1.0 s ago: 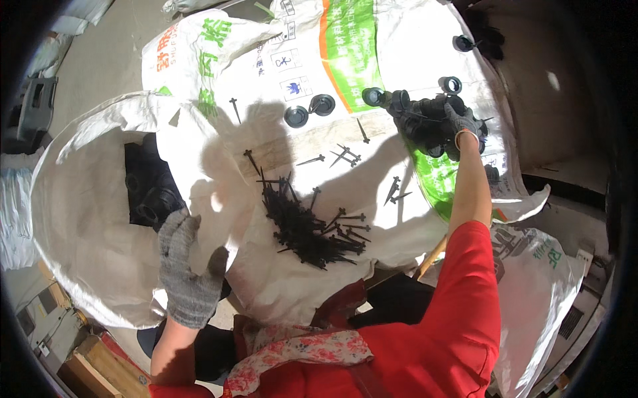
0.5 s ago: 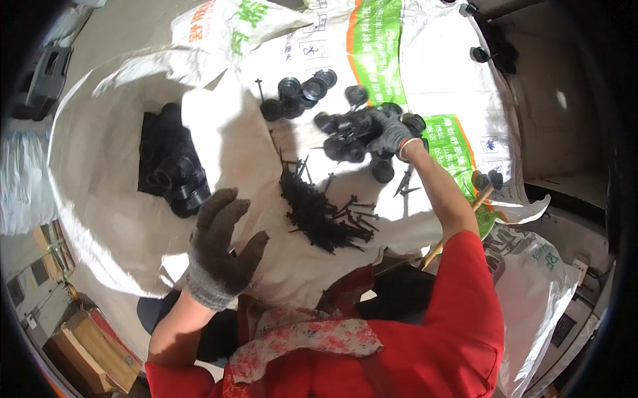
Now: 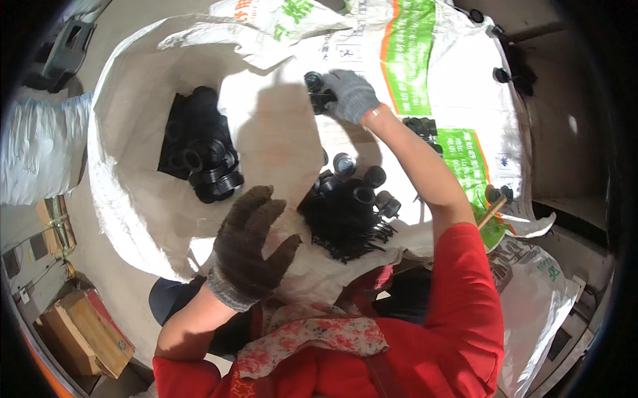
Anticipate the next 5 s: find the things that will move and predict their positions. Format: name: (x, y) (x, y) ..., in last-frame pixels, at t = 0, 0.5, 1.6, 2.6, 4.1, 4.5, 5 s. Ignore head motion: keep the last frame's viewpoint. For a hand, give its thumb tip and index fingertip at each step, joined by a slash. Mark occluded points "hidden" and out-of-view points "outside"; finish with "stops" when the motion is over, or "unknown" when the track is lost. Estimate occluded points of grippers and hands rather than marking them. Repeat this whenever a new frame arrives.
white woven sack: (189, 154) (177, 151) stops
bunch of black plastic caps: (351, 187) (344, 188) (360, 234) stops
black plastic cap: hidden hidden (333, 251) (300, 213) hidden hidden hidden
black plastic cap: hidden hidden hidden hidden (339, 237) (321, 207) (306, 210)
left hand: (286, 240)/(281, 204) (278, 222)/(265, 193) (347, 263)/(355, 249) (318, 221)/(328, 206) (354, 261)/(364, 230) (346, 226)/(346, 198) (346, 232)/(338, 196)
right hand: (332, 102)/(323, 84) (346, 164)/(338, 154) (349, 231)/(345, 200) (365, 179)/(366, 157) (366, 242)/(359, 222) (449, 224)/(413, 239) (375, 179)/(371, 160)

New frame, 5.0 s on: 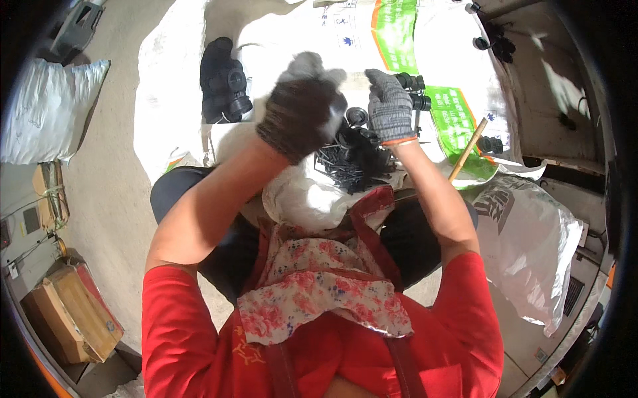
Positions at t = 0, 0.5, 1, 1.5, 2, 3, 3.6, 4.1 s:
white woven sack: (187, 95) (187, 95) (187, 95) (187, 95) (187, 95) (174, 89) (181, 84) (178, 84)
black plastic cap: hidden (329, 97) (346, 96) (366, 99) (323, 91) hidden hidden hidden
left hand: (346, 108)/(338, 69) (341, 111)/(327, 93) (345, 101)/(344, 99) (343, 91)/(360, 99) (345, 107)/(341, 94) (175, 30)/(180, 35) (187, 44)/(196, 44) (302, 88)/(291, 67)
right hand: (367, 88)/(362, 75) (379, 129)/(379, 128) (374, 123)/(391, 87) (377, 123)/(379, 95) (416, 114)/(417, 127) (281, 97)/(283, 85) (328, 104)/(331, 94) (347, 134)/(339, 115)

